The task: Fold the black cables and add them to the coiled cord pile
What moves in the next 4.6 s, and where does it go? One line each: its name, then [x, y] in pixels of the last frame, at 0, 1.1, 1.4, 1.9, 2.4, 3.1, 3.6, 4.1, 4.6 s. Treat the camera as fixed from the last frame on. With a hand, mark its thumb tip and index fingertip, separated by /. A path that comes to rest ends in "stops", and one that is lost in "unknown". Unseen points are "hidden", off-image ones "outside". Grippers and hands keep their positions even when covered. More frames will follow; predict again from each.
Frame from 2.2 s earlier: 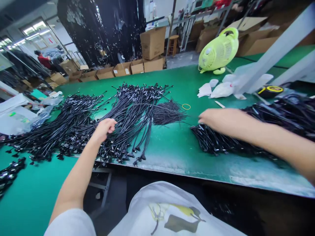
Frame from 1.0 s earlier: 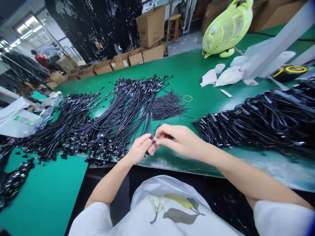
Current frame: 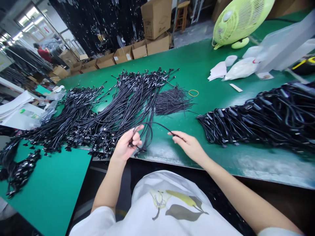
black cable: [149, 129] [158, 131] [158, 131] [164, 145] [170, 153] [167, 150] [168, 147] [170, 148] [172, 156]
left hand: [133, 128]/[141, 127] [151, 133]/[154, 138] [152, 131]/[158, 140] [173, 161]/[169, 162] [171, 150]/[178, 161] [160, 139]/[171, 157] [167, 142]/[174, 151] [170, 146]/[175, 150] [176, 154]/[177, 159]
right hand: [172, 138]/[167, 135] [161, 126]/[163, 123] [167, 121]/[168, 131] [160, 134]/[159, 135] [167, 127]/[160, 133] [165, 125]/[162, 131] [161, 127]/[163, 127] [162, 130]/[161, 129] [169, 126]/[167, 134]

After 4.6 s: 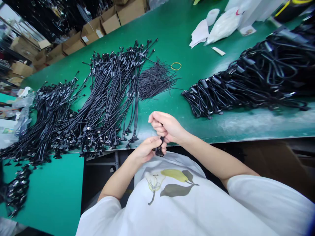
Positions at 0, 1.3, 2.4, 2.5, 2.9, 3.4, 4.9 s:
black cable: [160, 142] [139, 125] [146, 131] [147, 127] [155, 127] [147, 127] [156, 131]
left hand: [163, 139]/[166, 143] [140, 129]/[145, 133] [146, 130]/[150, 122] [148, 131]/[148, 120] [154, 131]/[153, 120] [140, 119]/[152, 124] [158, 133]/[158, 135]
right hand: [152, 112]/[152, 120] [178, 85]/[180, 83] [147, 133]/[148, 132] [148, 134]/[150, 133] [150, 133]/[152, 138] [149, 119]/[152, 125] [156, 133]/[157, 129]

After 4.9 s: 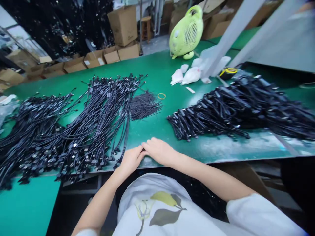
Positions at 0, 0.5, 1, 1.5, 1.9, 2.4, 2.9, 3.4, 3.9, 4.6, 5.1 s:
black cable: [144, 150] [151, 157] hidden hidden hidden hidden hidden hidden hidden hidden hidden
black cable: hidden hidden hidden hidden hidden [41, 78] [111, 135] [123, 151] [124, 139] [137, 144] [138, 154]
left hand: [146, 153]/[145, 154] [152, 159]/[153, 155] [105, 137]/[108, 131] [58, 127]/[64, 128] [50, 142]/[54, 142] outside [105, 156]/[115, 152] [106, 138]/[114, 137] [115, 141]/[122, 145] [138, 153]/[140, 155] [139, 147]/[146, 155]
right hand: [144, 152]/[145, 148] [155, 157]/[159, 155] unknown

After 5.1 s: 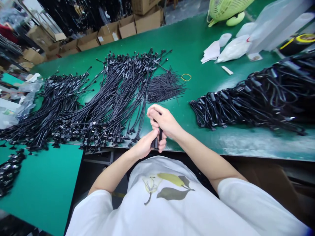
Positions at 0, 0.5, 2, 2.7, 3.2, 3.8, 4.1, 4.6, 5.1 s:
black cable: [157, 136] [162, 135] [150, 120] [153, 128] [151, 123] [149, 135] [154, 135] [145, 127] [151, 133]
black twist tie: hidden hidden hidden [173, 101] [153, 129] hidden hidden hidden hidden
left hand: [159, 128]/[164, 137] [164, 132]/[170, 135] [150, 122]/[153, 128] [151, 130]/[155, 131] [149, 126]/[152, 119] [151, 137]/[147, 120] [155, 137]/[153, 122] [141, 119]/[153, 119] [146, 127]/[164, 134]
right hand: [148, 109]/[149, 114] [156, 106]/[155, 112] [179, 99]/[183, 98] [177, 99]/[178, 99] [155, 130]/[154, 131] [156, 138]/[158, 137] [160, 137]/[163, 138] [148, 126]/[151, 132] [152, 129]/[157, 135]

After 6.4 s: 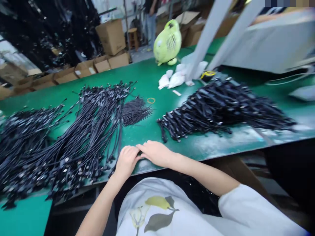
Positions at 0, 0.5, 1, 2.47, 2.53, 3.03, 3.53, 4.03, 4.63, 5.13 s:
black cable: hidden hidden hidden [91, 145] [97, 153] [96, 129] [104, 123] [112, 163] [117, 147] [120, 146]
left hand: [140, 154]/[139, 149] [122, 151]/[123, 146] [76, 141]/[79, 143] [40, 174]/[51, 169] [63, 168]/[72, 161] [60, 152]/[67, 147] [72, 148]/[78, 152] [103, 153]/[108, 154] [109, 149]/[116, 152] [109, 151]/[120, 155]

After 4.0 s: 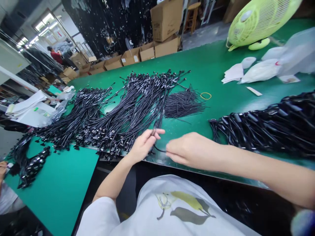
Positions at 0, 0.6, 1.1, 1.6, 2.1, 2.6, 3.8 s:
black cable: [157, 147] [164, 133] [169, 134] [173, 143] [172, 146] [177, 143] [171, 155]
left hand: [151, 135]/[154, 137] [156, 133]/[160, 138] [156, 135]/[164, 142] [168, 146]/[170, 153] [168, 149]/[169, 160] [177, 151]/[173, 150] [174, 154]/[172, 161]
right hand: [170, 147]/[178, 151] [173, 122]/[171, 130] [168, 127]/[169, 124] [177, 122]/[180, 123] [186, 140]/[178, 125] [171, 131]/[171, 132] [173, 152]/[177, 154]

